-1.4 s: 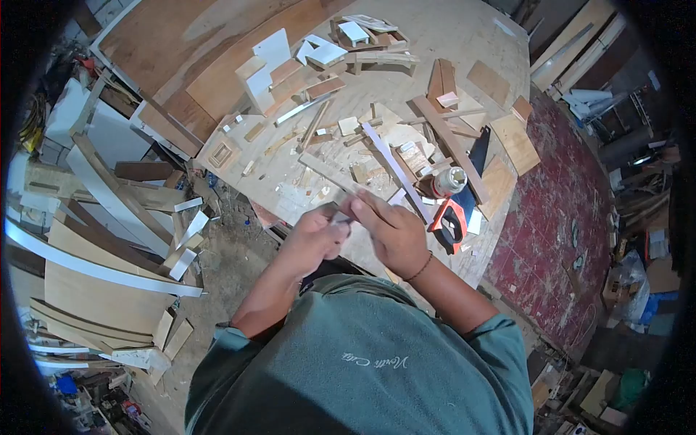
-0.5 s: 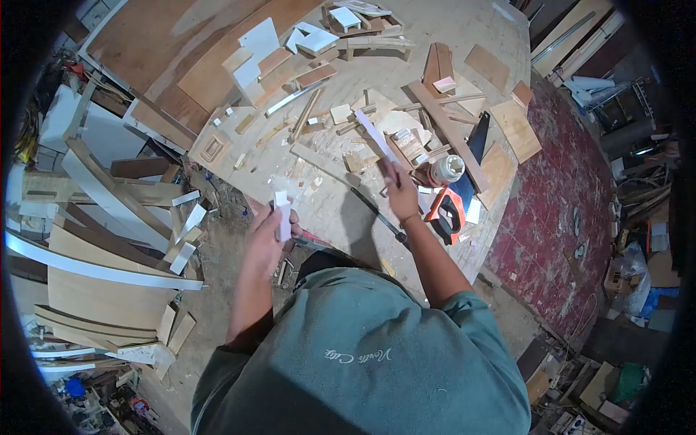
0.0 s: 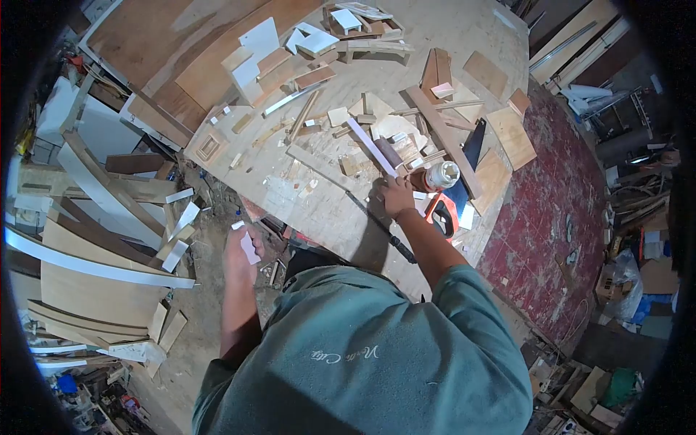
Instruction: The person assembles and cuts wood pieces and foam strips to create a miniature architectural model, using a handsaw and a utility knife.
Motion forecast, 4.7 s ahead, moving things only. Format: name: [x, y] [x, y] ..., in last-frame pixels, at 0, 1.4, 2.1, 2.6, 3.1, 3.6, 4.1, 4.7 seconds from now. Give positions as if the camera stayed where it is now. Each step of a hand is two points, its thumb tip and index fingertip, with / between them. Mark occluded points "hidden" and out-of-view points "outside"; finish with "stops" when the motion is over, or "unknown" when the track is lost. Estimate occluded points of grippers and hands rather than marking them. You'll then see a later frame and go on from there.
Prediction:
short notched lilac wood piece: [247, 244] [239, 153] [260, 126] [259, 137] [255, 153] [247, 168] [246, 177] [295, 199]
short notched lilac wood piece: hidden [282, 151] [296, 136] [292, 147] [292, 164] [284, 179] [266, 191] [318, 206]
left hand: [240, 226]/[249, 233] [241, 163]/[260, 143] [261, 133]/[274, 115] [260, 147]/[270, 127] [257, 162]/[264, 140] [250, 176]/[258, 161] [247, 186]/[256, 179] [298, 208]/[307, 179]
right hand: [384, 195]/[380, 184] [289, 160]/[290, 146] [288, 144]/[297, 124] [274, 150]/[291, 139] [273, 167]/[290, 156] [269, 186]/[286, 165] [274, 205]/[270, 184] [310, 212]/[320, 202]

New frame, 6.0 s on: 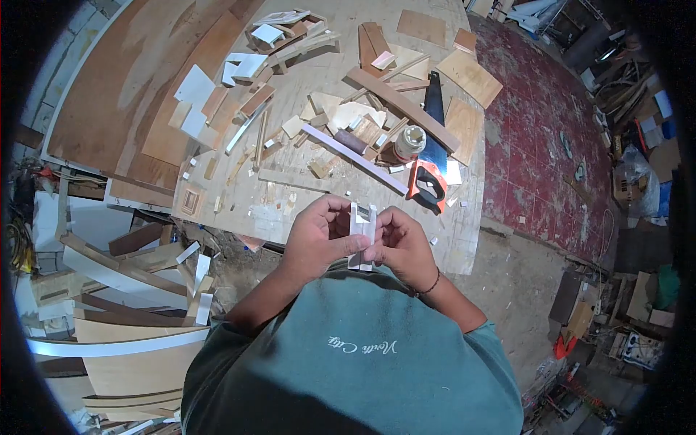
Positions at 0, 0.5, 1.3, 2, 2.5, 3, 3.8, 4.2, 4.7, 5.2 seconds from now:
long pale lilac wood strip: [355, 158] [355, 158] [346, 153] [336, 160] [323, 157] [288, 187] [288, 180] [296, 169] [313, 185] [318, 196]
short notched lilac wood piece: [357, 234] [358, 232] [312, 227] [314, 227] [306, 198] [229, 183] [200, 168] [205, 157] [210, 176] [255, 216]
short notched lilac wood piece: [370, 235] [371, 233] [393, 178] [380, 209] [369, 227] [346, 245] [367, 207] [378, 210] [386, 214] [360, 210]
left hand: [365, 240]/[355, 207] [366, 236]/[357, 207] [312, 219]/[313, 215] [312, 219]/[316, 215] [300, 193]/[306, 186] [228, 179]/[229, 163] [200, 170]/[213, 160] [215, 155]/[220, 149] [228, 184]/[224, 165] [268, 222]/[266, 197]
right hand: [362, 254]/[370, 232] [364, 250]/[370, 228] [387, 187]/[392, 180] [373, 218]/[371, 214] [359, 240]/[360, 230] [340, 256]/[342, 239] [367, 209]/[359, 191] [379, 209]/[370, 191] [393, 208]/[385, 190] [349, 207]/[355, 187]

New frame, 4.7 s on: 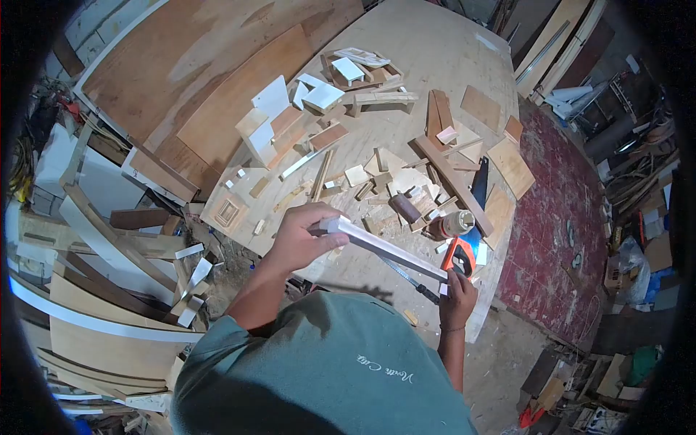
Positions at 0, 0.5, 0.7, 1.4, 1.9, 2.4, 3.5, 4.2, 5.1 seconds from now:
long pale lilac wood strip: [391, 251] [400, 266] [404, 283] [409, 301] [413, 314] [420, 318] [413, 312] [411, 312] [401, 318]
short notched lilac wood piece: [326, 226] [376, 283] [385, 294] [395, 309] [412, 325] [421, 334] [416, 324] [412, 326] [394, 336]
short notched lilac wood piece: [444, 289] [430, 283] [417, 288] [420, 300] [419, 303] [422, 305] [417, 303] [416, 304] [411, 305]
left hand: [347, 242]/[345, 220] [384, 290]/[396, 270] [392, 302]/[404, 284] [412, 317]/[412, 299] [419, 333]/[422, 317] [432, 338]/[432, 321] [429, 326]/[420, 319] [426, 330]/[417, 320] [410, 339]/[408, 324]
right hand: [449, 285]/[450, 270] [420, 279]/[431, 264] [405, 292]/[413, 268] [410, 301]/[410, 292] [409, 306]/[406, 295] [413, 308]/[410, 297] [410, 305]/[406, 295] [408, 307]/[405, 295] [401, 309]/[398, 297]

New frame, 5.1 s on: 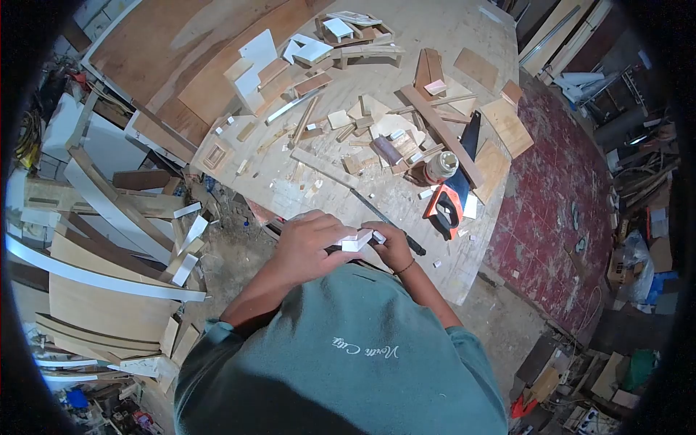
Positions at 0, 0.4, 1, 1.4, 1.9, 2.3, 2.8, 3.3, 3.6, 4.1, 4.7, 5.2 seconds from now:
long pale lilac wood strip: [359, 240] [363, 213] [461, 199] [444, 195] [453, 210] [450, 217] [455, 226] [424, 224] [399, 207] [361, 184] [339, 148] [337, 141]
short notched lilac wood piece: [337, 246] [296, 208] [331, 214] [328, 220] [335, 227] [338, 230] [345, 228] [321, 227] [289, 202] [263, 169] [267, 131] [269, 115]
short notched lilac wood piece: [378, 237] [427, 238] [383, 238] [390, 227] [379, 236] [387, 238] [394, 238] [381, 236] [359, 222] [323, 199] [331, 201] [331, 201]
left hand: [356, 253]/[354, 232] [322, 213]/[316, 198] [315, 181]/[327, 186] [313, 190]/[324, 192] [319, 194]/[332, 198] [329, 199]/[337, 201] [343, 215]/[349, 208] [331, 210]/[335, 207] [305, 196]/[310, 193] [281, 165]/[290, 168] [277, 146]/[287, 140] [280, 131]/[290, 129]
right hand: [368, 241]/[364, 226] [409, 230]/[416, 229] [377, 257]/[375, 236] [374, 245]/[383, 220] [385, 234]/[374, 218] [392, 229]/[377, 219] [394, 230]/[391, 207] [372, 223]/[369, 214] [354, 205]/[350, 210] [313, 197]/[317, 197] [347, 152]/[341, 145] [355, 150]/[344, 147]

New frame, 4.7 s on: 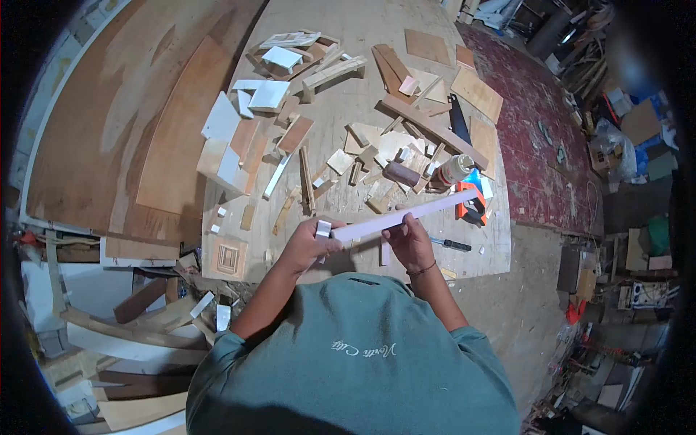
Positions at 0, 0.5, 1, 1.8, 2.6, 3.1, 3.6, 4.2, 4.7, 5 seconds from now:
long pale lilac wood strip: [405, 215] [406, 212] [430, 213] [391, 241] [427, 232] [433, 208] [401, 209] [361, 221] [305, 214] [297, 231]
short notched lilac wood piece: [323, 233] [332, 225] [324, 216] hidden hidden [339, 248] stops
left hand: [340, 243]/[341, 228] [348, 231]/[353, 221] [335, 219]/[322, 203] [345, 255]/[339, 251] [339, 262]/[332, 253] [308, 266]/[294, 255] [348, 245]/[344, 217] [337, 230]/[332, 201] [294, 217]/[304, 194] [287, 224]/[300, 212]
right hand: [412, 216]/[394, 206] [415, 208]/[402, 209] [391, 220]/[390, 213] [442, 256]/[436, 213] [509, 220]/[513, 203] [507, 208]/[512, 194] [496, 211]/[497, 194] [450, 237]/[450, 222] [399, 256]/[399, 243] [437, 253]/[447, 238]

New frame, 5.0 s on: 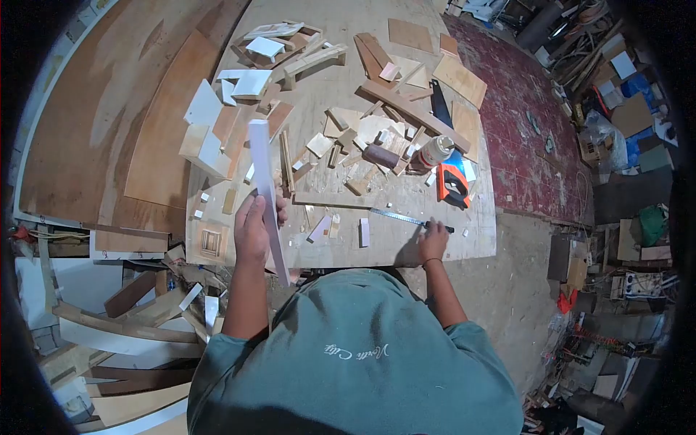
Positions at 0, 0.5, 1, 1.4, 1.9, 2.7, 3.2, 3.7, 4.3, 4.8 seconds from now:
long pale lilac wood strip: [269, 203] [291, 219] [330, 207] [368, 218] [482, 211] [493, 221] stops
thin saw blade with black handle: [414, 221] [404, 220] [421, 225] [463, 224] [554, 215] stops
left hand: [258, 195]/[272, 186] [287, 218]/[296, 210] [325, 215]/[332, 213] [363, 225]/[369, 216] [477, 222]/[483, 204] [502, 224]/[502, 219] stops
right hand: [419, 234]/[428, 219] [430, 234]/[431, 230] [431, 258]/[437, 254] [444, 261]/[452, 256] [503, 247]/[508, 239] [516, 251]/[515, 247] [512, 253]/[514, 239] stops

